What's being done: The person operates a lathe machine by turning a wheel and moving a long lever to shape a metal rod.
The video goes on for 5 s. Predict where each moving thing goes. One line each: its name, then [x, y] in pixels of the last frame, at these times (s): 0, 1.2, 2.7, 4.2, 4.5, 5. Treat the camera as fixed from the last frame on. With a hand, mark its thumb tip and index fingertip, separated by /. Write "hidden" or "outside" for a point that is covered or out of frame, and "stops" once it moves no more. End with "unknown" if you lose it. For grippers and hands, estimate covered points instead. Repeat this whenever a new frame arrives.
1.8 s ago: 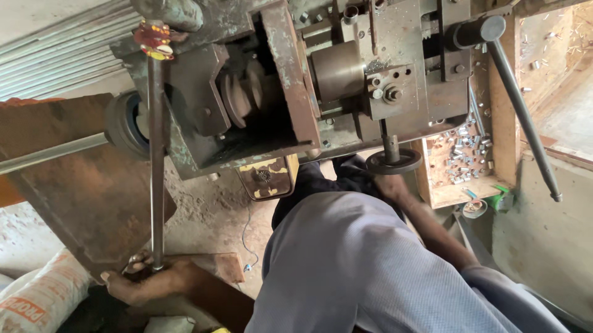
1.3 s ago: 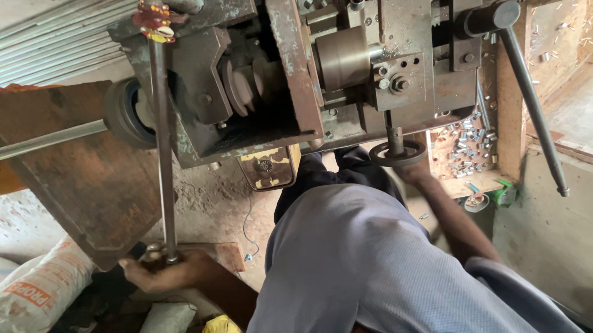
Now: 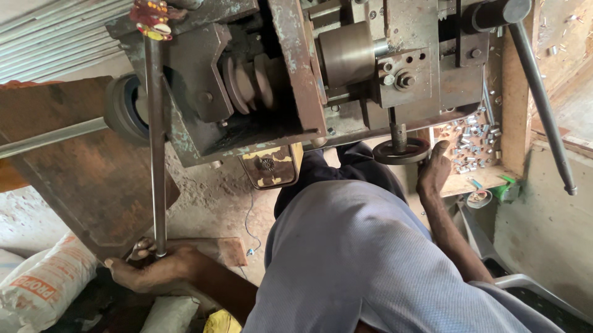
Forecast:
left hand: [107, 264]/[120, 250] [155, 247]/[131, 265] [110, 265]/[129, 253] [109, 257]/[129, 248] [112, 257]/[127, 251] [110, 258]/[124, 254]
right hand: [446, 145]/[425, 167] [384, 156]/[385, 151] [450, 145]/[429, 168] [377, 161]/[377, 152] [392, 146]/[389, 142] [452, 140]/[421, 154]

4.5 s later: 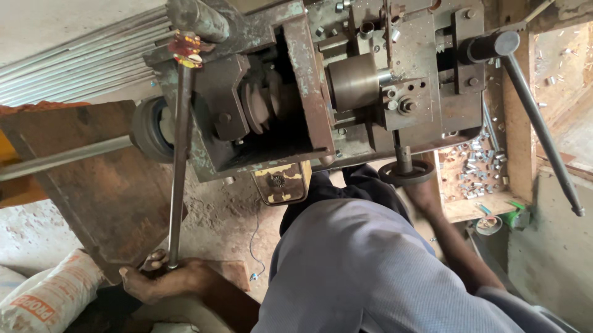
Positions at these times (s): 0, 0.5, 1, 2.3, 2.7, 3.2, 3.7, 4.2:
left hand: [127, 272]/[141, 268] [126, 274]/[139, 270] [132, 281]/[141, 264] [166, 255]/[138, 274] [156, 254]/[124, 275] [155, 258]/[126, 274] [121, 282]/[137, 271] [124, 278]/[139, 272]
right hand: [397, 173]/[394, 169] [454, 169]/[425, 181] [452, 168]/[433, 191] [405, 202]/[397, 206] [390, 184]/[387, 193] [452, 171]/[424, 185] [405, 183]/[399, 189] [392, 199]/[390, 210]

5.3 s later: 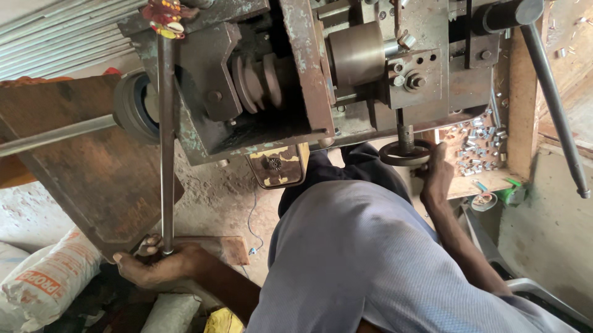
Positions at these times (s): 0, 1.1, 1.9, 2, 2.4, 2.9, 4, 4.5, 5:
left hand: [154, 231]/[120, 258] [147, 249]/[122, 252] [116, 259]/[128, 243] [122, 259]/[126, 242] [115, 258]/[134, 248] [115, 256]/[129, 244] [163, 245]/[141, 258] [117, 255]/[132, 248] [123, 254]/[135, 246]
right hand: [445, 147]/[424, 145] [414, 153]/[406, 158] [401, 169]/[394, 176] [422, 161]/[413, 160] [429, 151]/[416, 151] [453, 142]/[430, 166] [404, 153]/[402, 149] [423, 150]/[417, 138] [456, 142]/[427, 143]

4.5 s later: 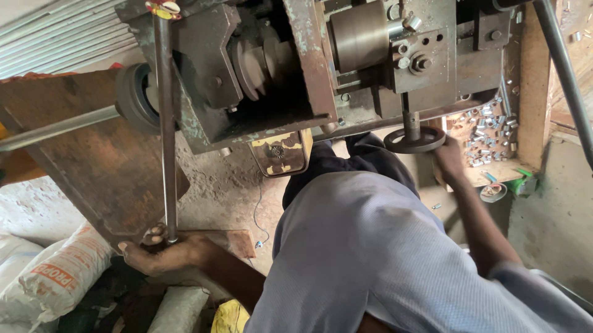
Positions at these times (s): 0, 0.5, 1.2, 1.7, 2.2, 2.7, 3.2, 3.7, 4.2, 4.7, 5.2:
left hand: [121, 246]/[136, 239] [127, 245]/[139, 237] [141, 249]/[130, 235] [131, 249]/[129, 236] [181, 240]/[128, 243] [156, 242]/[130, 243] [150, 234]/[124, 243] [161, 226]/[136, 250] [156, 227]/[127, 247] [161, 231]/[138, 247] [155, 225]/[128, 246]
right hand: [428, 142]/[422, 130] [462, 132]/[433, 134] [428, 142]/[418, 146] [408, 159]/[401, 172] [393, 157]/[389, 161] [420, 147]/[421, 139] [467, 131]/[432, 143] [426, 143]/[418, 160] [409, 185]/[397, 178] [383, 155]/[386, 151] [405, 164]/[402, 162]

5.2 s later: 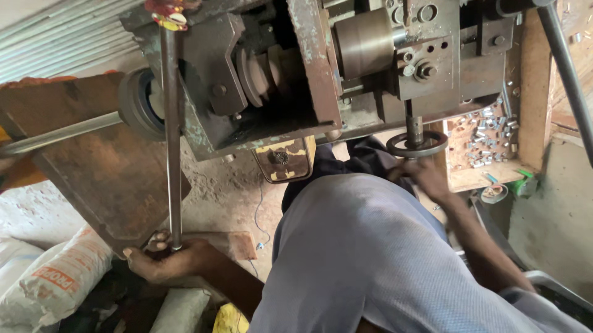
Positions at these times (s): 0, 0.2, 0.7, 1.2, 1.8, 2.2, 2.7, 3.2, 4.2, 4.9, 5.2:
left hand: [157, 232]/[131, 253] [150, 235]/[123, 254] [153, 234]/[124, 253] [156, 235]/[129, 253] [153, 236]/[126, 252] [168, 241]/[147, 255] [155, 238]/[131, 257] [159, 235]/[130, 255] [155, 235]/[130, 251] [158, 233]/[132, 252] [146, 234]/[119, 250]
right hand: [405, 165]/[401, 163] [426, 146]/[421, 134] [458, 136]/[431, 138] [465, 131]/[438, 155] [429, 152]/[422, 159] [413, 153]/[402, 145] [428, 149]/[424, 137] [462, 135]/[431, 140] [415, 146]/[411, 149] [390, 161]/[389, 158] [407, 151]/[404, 140]

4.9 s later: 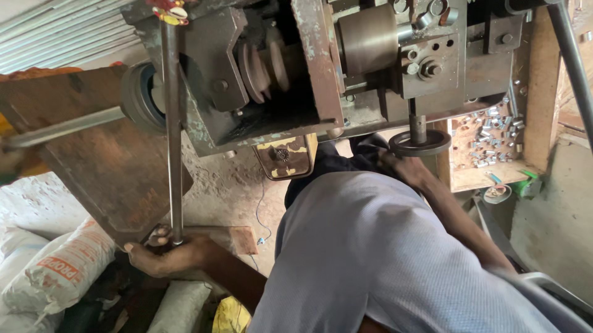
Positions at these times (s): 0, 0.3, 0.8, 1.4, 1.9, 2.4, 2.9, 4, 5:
black lathe handwheel: [420, 142] [417, 142] [420, 141] [420, 140] [417, 135] [433, 123] [408, 110] [408, 118] [417, 107]
long steel lever with red and yellow wrap: [173, 133] [171, 134] [173, 134] [172, 133] [167, 139] [182, 122] [177, 131] [189, 114] [203, 202]
left hand: [159, 228]/[134, 247] [148, 229]/[121, 245] [155, 230]/[131, 248] [149, 230]/[123, 247] [144, 233]/[126, 254] [136, 239]/[148, 239] [160, 229]/[168, 227] [201, 219]/[191, 201] [231, 247]/[234, 237]
right hand: [395, 158]/[394, 155] [412, 148]/[410, 137] [470, 130]/[439, 144] [471, 129]/[437, 146] [404, 145]/[400, 146] [418, 125]/[410, 118] [396, 124]/[389, 124] [407, 132]/[405, 123] [407, 193]/[410, 192]

